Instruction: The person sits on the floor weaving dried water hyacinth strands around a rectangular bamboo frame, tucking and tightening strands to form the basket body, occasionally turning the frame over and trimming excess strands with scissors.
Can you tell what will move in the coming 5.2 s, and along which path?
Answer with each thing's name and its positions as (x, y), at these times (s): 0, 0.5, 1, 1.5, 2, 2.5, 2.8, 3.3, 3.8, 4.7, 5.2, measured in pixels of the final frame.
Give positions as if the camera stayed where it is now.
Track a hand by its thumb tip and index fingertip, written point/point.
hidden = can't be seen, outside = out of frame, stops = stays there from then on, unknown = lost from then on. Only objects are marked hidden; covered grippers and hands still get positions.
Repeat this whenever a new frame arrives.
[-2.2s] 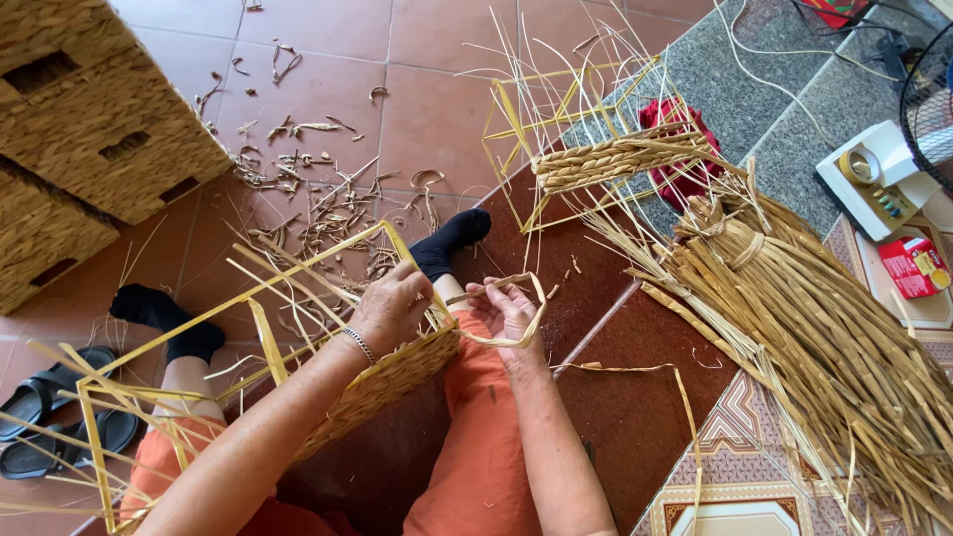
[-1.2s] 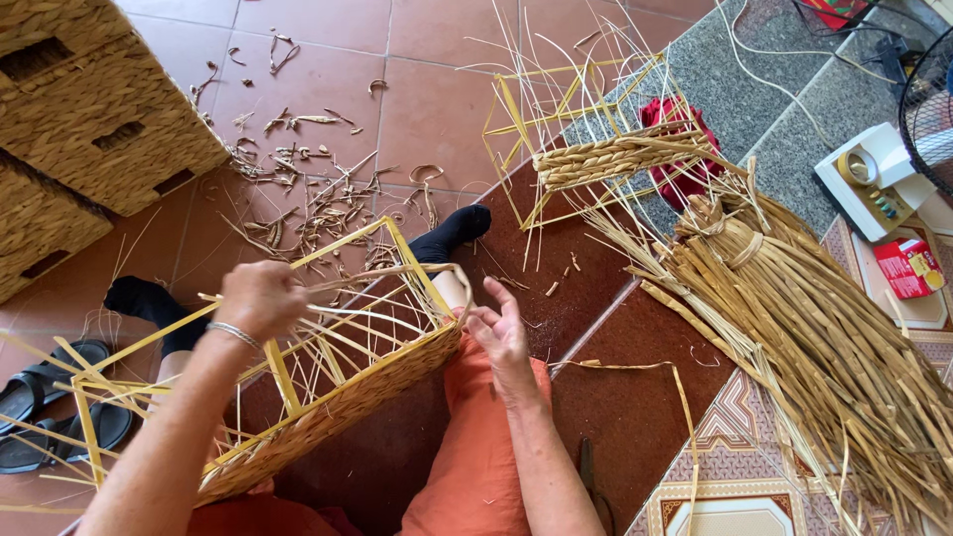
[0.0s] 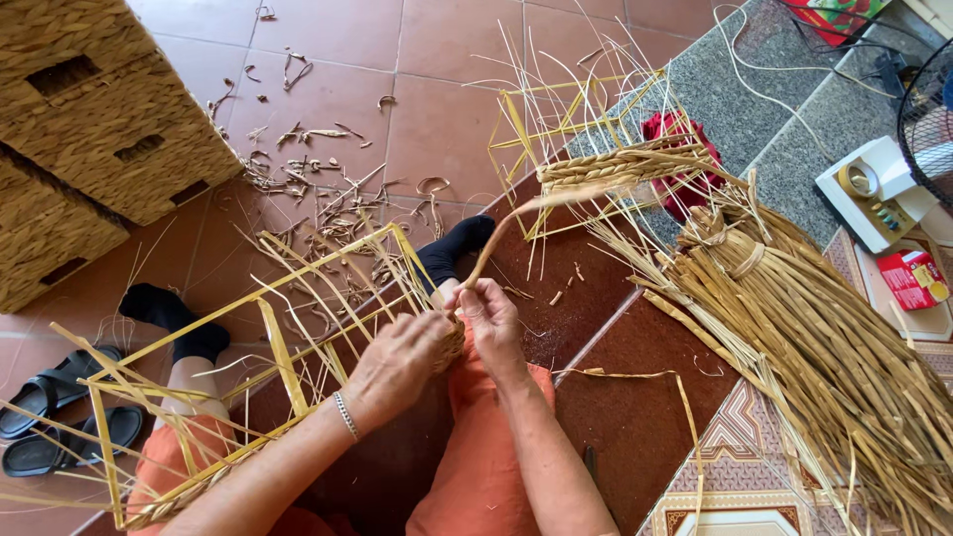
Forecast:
long dried water hyacinth strand: (521, 211) (317, 290) (383, 340) (420, 307) (420, 312) (424, 315) (423, 315) (420, 319) (466, 363) (469, 382) (473, 390)
left hand: (434, 357)/(450, 324) (428, 366)/(437, 342) (358, 309)/(367, 276) (456, 339)/(441, 252) (424, 331)/(429, 324) (442, 323)/(430, 324) (445, 323)/(432, 321) (442, 331)/(444, 326) (444, 358)/(430, 335) (446, 347)/(436, 340) (445, 345)/(429, 349)
right hand: (465, 292)/(455, 294) (408, 360)/(418, 367) (422, 359)/(427, 334) (445, 338)/(457, 322) (447, 332)/(464, 317) (446, 332)/(459, 333) (447, 332)/(458, 332) (442, 345)/(458, 337) (497, 392)/(502, 400) (483, 423)/(496, 394) (475, 393)/(481, 423)

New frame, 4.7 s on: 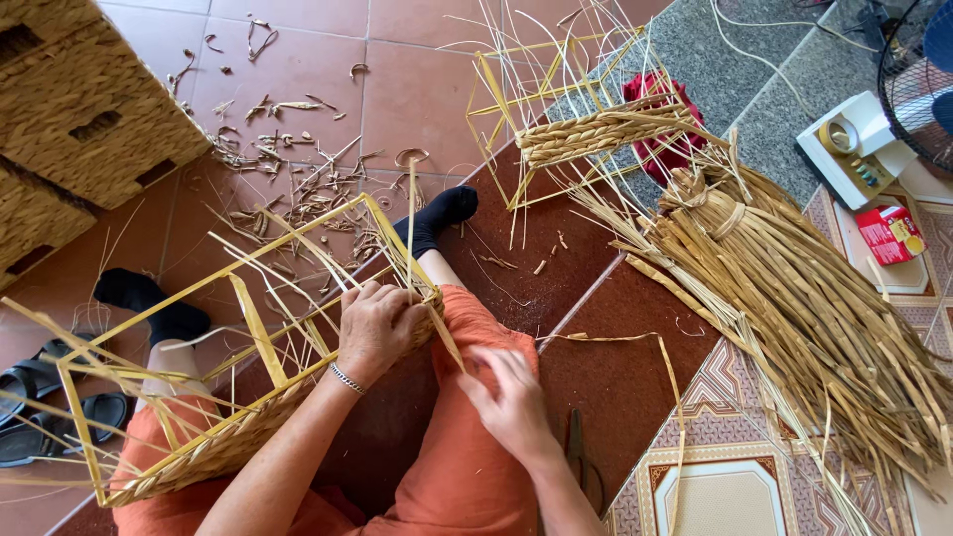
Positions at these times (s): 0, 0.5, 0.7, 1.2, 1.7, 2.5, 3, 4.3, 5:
long dried water hyacinth strand: (450, 342) (454, 351) (466, 357) (519, 374) (356, 187) (576, 270) (578, 305) (581, 261) (566, 258)
left hand: (425, 310)/(415, 304) (425, 308)/(409, 313) (422, 307)/(403, 309) (442, 302)/(443, 287) (401, 243)/(408, 246) (453, 300)/(458, 289) (462, 306)/(460, 294) (459, 288)/(454, 281) (448, 293)/(455, 277)
right hand: (464, 381)/(476, 353) (456, 354)/(463, 382) (471, 349)/(470, 379) (487, 326)/(460, 338) (438, 293)/(442, 275) (470, 304)/(476, 291) (473, 308)/(487, 288) (465, 294)/(488, 279) (494, 278)/(493, 273)

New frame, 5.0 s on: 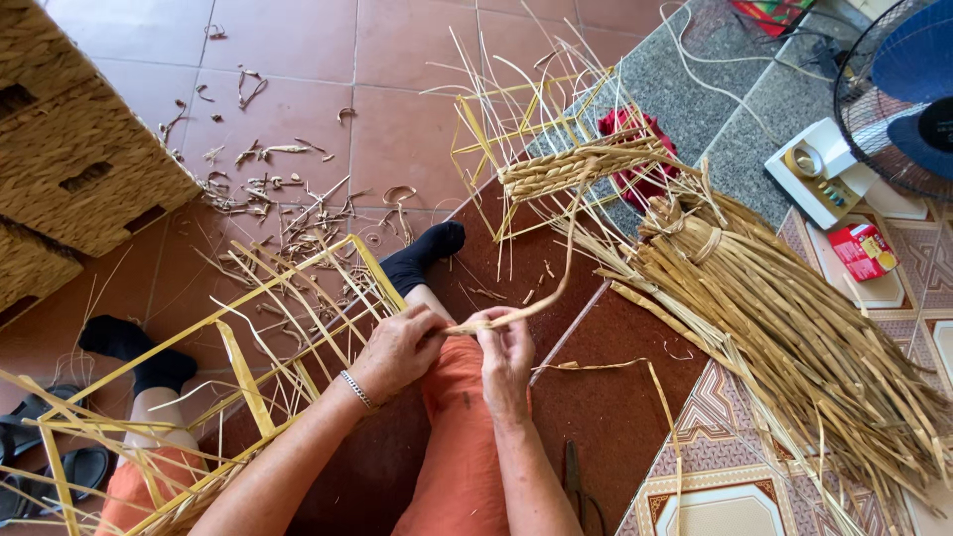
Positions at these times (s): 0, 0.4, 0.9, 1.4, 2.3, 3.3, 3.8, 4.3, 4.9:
partly woven rectangular basket frame: (249, 396) (242, 400) (250, 399) (251, 395) (253, 396) (269, 390) (262, 390) stops
long dried water hyacinth strand: (554, 295) (584, 334) (566, 324) (550, 386) (327, 217) (330, 202) (398, 310) (394, 324) (406, 312)
left hand: (440, 334)/(445, 318) (440, 336)/(444, 329) (420, 308)/(419, 303) (428, 346)/(427, 317) (368, 255)/(356, 250) (310, 165)/(308, 138) (405, 297)/(408, 298) (416, 318)/(412, 312) (427, 330)/(422, 317)
right hand: (484, 318)/(484, 313) (694, 321)/(677, 325) (530, 330)/(520, 320) (430, 316)/(427, 318) (446, 301)/(448, 308) (423, 339)/(435, 319) (416, 333)/(428, 320) (423, 342)/(430, 343) (420, 345)/(426, 336)

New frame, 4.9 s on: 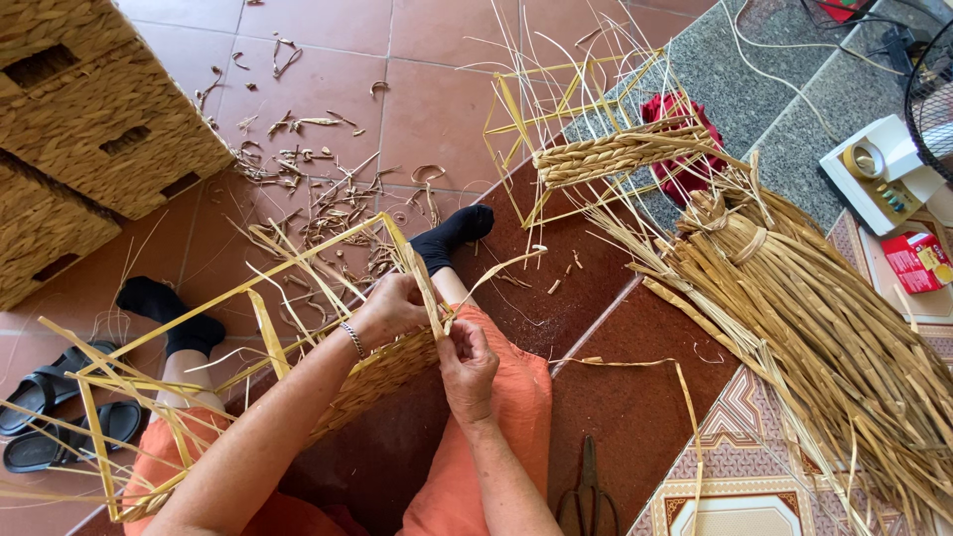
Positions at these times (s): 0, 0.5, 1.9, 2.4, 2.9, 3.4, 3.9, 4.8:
long dried water hyacinth strand: (426, 298) (424, 298) (460, 359) (433, 369) (391, 428) (472, 328) (535, 258) (374, 236)
left hand: (446, 318)/(442, 304) (451, 316)/(442, 325) (425, 339)/(440, 312) (428, 338)/(437, 311) (425, 327)/(426, 315) (406, 316)/(422, 294) (405, 304)/(431, 275) (395, 229)/(372, 188)
right hand: (438, 332)/(445, 324) (442, 335)/(448, 330) (480, 376)/(482, 356) (426, 370)/(435, 387) (444, 340)/(448, 348) (438, 319)/(454, 308) (434, 315)/(430, 313) (439, 327)/(439, 318)

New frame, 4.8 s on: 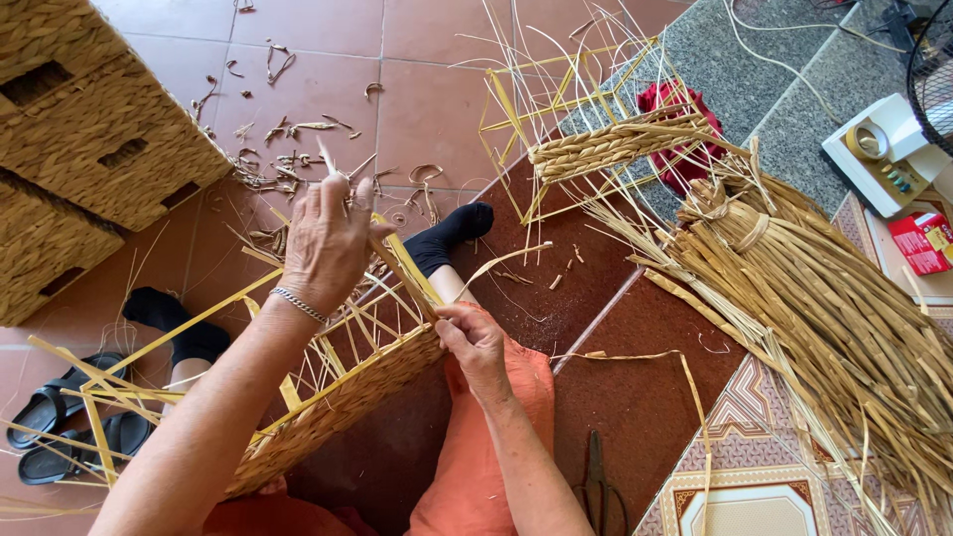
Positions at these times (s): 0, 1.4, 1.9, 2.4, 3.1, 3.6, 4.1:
long dried water hyacinth strand: (372, 238) (429, 307) (430, 302) (421, 312) (470, 390) (458, 425) (424, 424)
left hand: (392, 230)/(367, 191) (439, 309)/(440, 300) (446, 319)/(434, 309) (436, 319)/(438, 310) (427, 314)/(435, 311) (413, 324)/(400, 319) (424, 335)/(424, 324)
right hand: (441, 327)/(441, 317) (446, 325)/(442, 332) (438, 330)/(455, 331) (433, 335)/(443, 331) (511, 450)/(517, 453) (484, 430)/(491, 410) (423, 355)/(424, 369)

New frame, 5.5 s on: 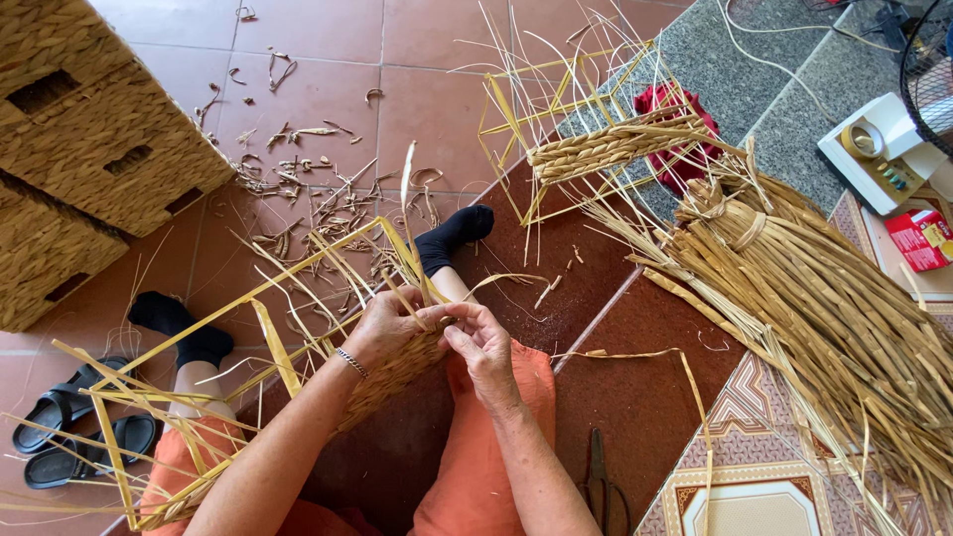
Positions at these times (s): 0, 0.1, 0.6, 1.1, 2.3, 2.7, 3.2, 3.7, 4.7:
long dried water hyacinth strand: (408, 231) (401, 226) (352, 257) (348, 242) (404, 288) (410, 292) (406, 295) (401, 293) (404, 302)
left hand: (442, 308)/(438, 311) (432, 307)/(427, 309) (372, 269)/(352, 221) (346, 244)/(345, 204) (394, 278)/(405, 305) (405, 300)/(410, 295) (412, 320)/(413, 312) stops
right hand: (449, 328)/(448, 307) (450, 335)/(447, 318) outside outside (423, 338)/(430, 343) (421, 334)/(429, 342) (421, 335)/(431, 341) (420, 336)/(429, 340) (429, 353)/(432, 357)

